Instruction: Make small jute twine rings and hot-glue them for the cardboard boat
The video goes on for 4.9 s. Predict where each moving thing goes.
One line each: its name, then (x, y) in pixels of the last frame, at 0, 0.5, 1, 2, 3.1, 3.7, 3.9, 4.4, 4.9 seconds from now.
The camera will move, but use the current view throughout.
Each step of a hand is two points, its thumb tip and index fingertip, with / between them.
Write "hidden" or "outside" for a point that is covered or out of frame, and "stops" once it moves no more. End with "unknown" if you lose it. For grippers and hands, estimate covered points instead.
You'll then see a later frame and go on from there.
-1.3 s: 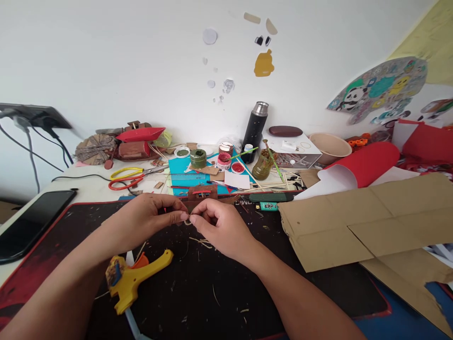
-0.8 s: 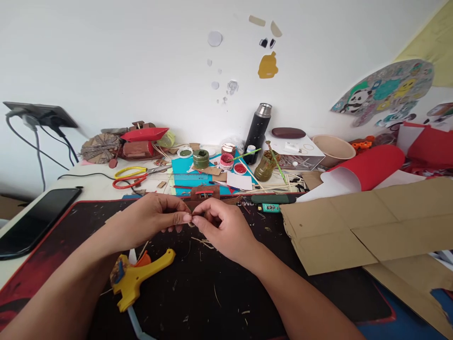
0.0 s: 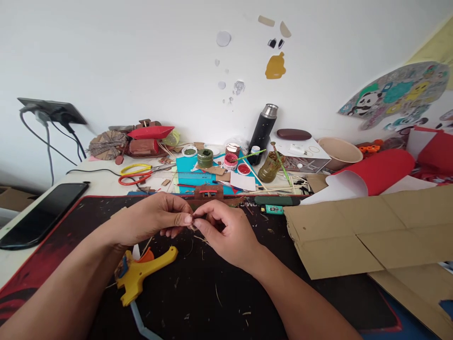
long jute twine with looped end: (193, 223) (197, 220) (200, 217) (197, 202) (203, 205) (200, 208) (200, 210) (201, 213) (200, 217)
left hand: (202, 223)/(180, 232) (205, 215)/(191, 227) (203, 214)/(196, 219) (196, 197)/(190, 199) (205, 207)/(198, 207) (200, 204)/(196, 207) (198, 205)/(196, 209) (196, 212)/(199, 213) (199, 215)/(199, 218)
right hand: (194, 221)/(193, 220) (199, 218)/(201, 219) (203, 214)/(203, 214) (203, 207)/(203, 208) (205, 200)/(209, 205) (201, 209)/(207, 212) (200, 214)/(204, 216) (200, 217)/(203, 218) (198, 222)/(202, 224)

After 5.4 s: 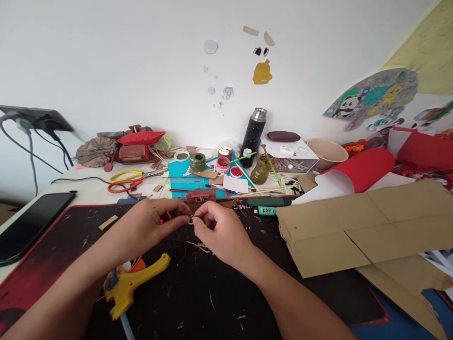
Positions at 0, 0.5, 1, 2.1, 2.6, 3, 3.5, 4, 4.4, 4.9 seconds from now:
long jute twine with looped end: (191, 220) (192, 221) (189, 221) (189, 224) (191, 222) (191, 221) (188, 211) (189, 213) (188, 213) (190, 219)
left hand: (190, 217)/(191, 222) (191, 219)/(191, 224) (189, 220)/(184, 227) (190, 226)/(185, 232) (189, 220)/(186, 224) (187, 222)/(186, 225) (187, 209)/(178, 214) (188, 213)/(182, 217) (186, 213)/(181, 217) (188, 218)/(184, 223)
right hand: (193, 222)/(195, 224) (193, 222)/(195, 224) (191, 219)/(191, 216) (193, 223)/(189, 224) (195, 222)/(193, 221) (195, 223)/(193, 221) (193, 215)/(194, 216) (193, 217)/(194, 219) (194, 215)/(194, 215) (194, 219)/(191, 215)

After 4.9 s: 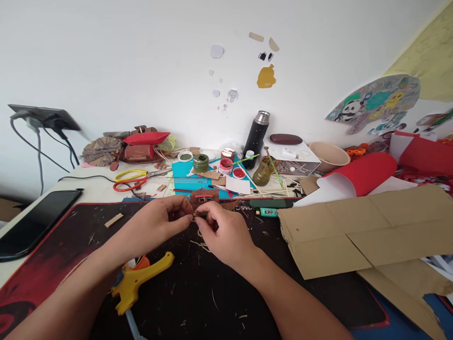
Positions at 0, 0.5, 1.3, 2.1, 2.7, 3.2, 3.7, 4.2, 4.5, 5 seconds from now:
yellow hot glue gun: (135, 279) (135, 279) (135, 279) (135, 279) (135, 279) (128, 284) (134, 281) (131, 272) (140, 256) (146, 228)
long jute twine with looped end: (194, 218) (196, 217) (196, 217) (194, 210) (193, 213) (157, 186) (138, 182) (112, 170) (92, 158) (97, 246)
left hand: (193, 217)/(188, 222) (196, 215)/(191, 221) (194, 215)/(192, 219) (194, 207)/(187, 213) (191, 207)/(186, 214) (165, 186)/(159, 190) (146, 180)/(144, 184) (115, 171)/(115, 176) (88, 157)/(90, 163) (85, 244)/(98, 241)
right hand: (198, 219)/(195, 214) (200, 217)/(198, 218) (201, 218)/(200, 218) (199, 211)/(200, 212) (197, 215)/(198, 218) (158, 270)/(161, 253) (146, 286)/(149, 266) (146, 278)/(143, 264) (149, 265)/(153, 248) (147, 245)/(165, 229)

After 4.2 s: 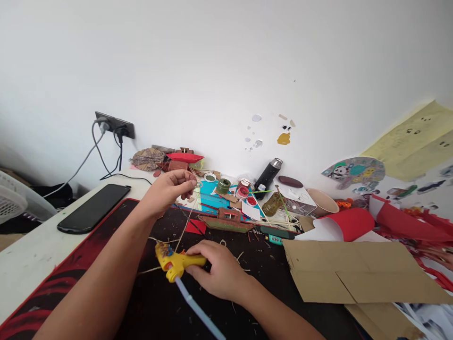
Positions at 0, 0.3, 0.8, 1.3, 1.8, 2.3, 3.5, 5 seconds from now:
yellow hot glue gun: (176, 262) (187, 249) (202, 227) (206, 224) (228, 211) (235, 212) (229, 222) (240, 211)
long jute twine with looped end: (195, 182) (184, 172) (172, 231) (170, 230) (149, 214) (190, 192) (206, 203) (204, 203)
left hand: (201, 184)/(192, 185) (185, 171)/(179, 174) (172, 227)/(167, 229) (174, 228)/(169, 231) (152, 210)/(143, 214) (194, 192)/(185, 193) (210, 202)/(203, 204) (205, 200)/(200, 204)
right hand: (185, 270)/(183, 257) (192, 258)/(192, 246) (206, 237)/(205, 232) (207, 233)/(206, 228) (231, 220)/(227, 221) (228, 215)/(219, 223) (221, 227)/(213, 236) (233, 213)/(229, 233)

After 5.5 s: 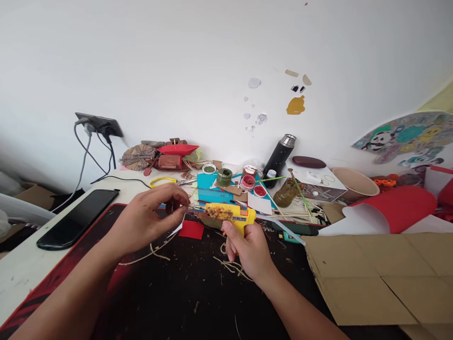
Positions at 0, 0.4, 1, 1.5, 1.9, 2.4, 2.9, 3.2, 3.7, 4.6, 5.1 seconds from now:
yellow hot glue gun: (234, 215) (233, 215) (232, 216) (231, 217) (231, 217) (228, 220) (181, 284) (184, 291) (184, 298) (188, 296) (188, 296)
long jute twine with looped end: (189, 209) (190, 210) (190, 210) (190, 210) (189, 210) (179, 203) (172, 191) (180, 198) (190, 209) (211, 234) (210, 236)
left hand: (185, 205)/(184, 209) (187, 208)/(188, 210) (188, 208)/(188, 211) (187, 208)/(188, 210) (185, 207)/(187, 209) (177, 197)/(177, 200) (172, 188)/(169, 190) (178, 195)/(176, 197) (195, 208)/(189, 211) (211, 233)/(207, 237) (211, 234)/(208, 237)
right hand: (221, 219)/(229, 243) (221, 219)/(226, 244) (220, 220)/(228, 246) (220, 219)/(230, 249) (219, 220)/(227, 244) (216, 224)/(222, 244) (189, 286)/(188, 273) (190, 300)/(187, 278) (193, 271)/(190, 270) (211, 238)/(210, 230) (213, 236)/(211, 234)

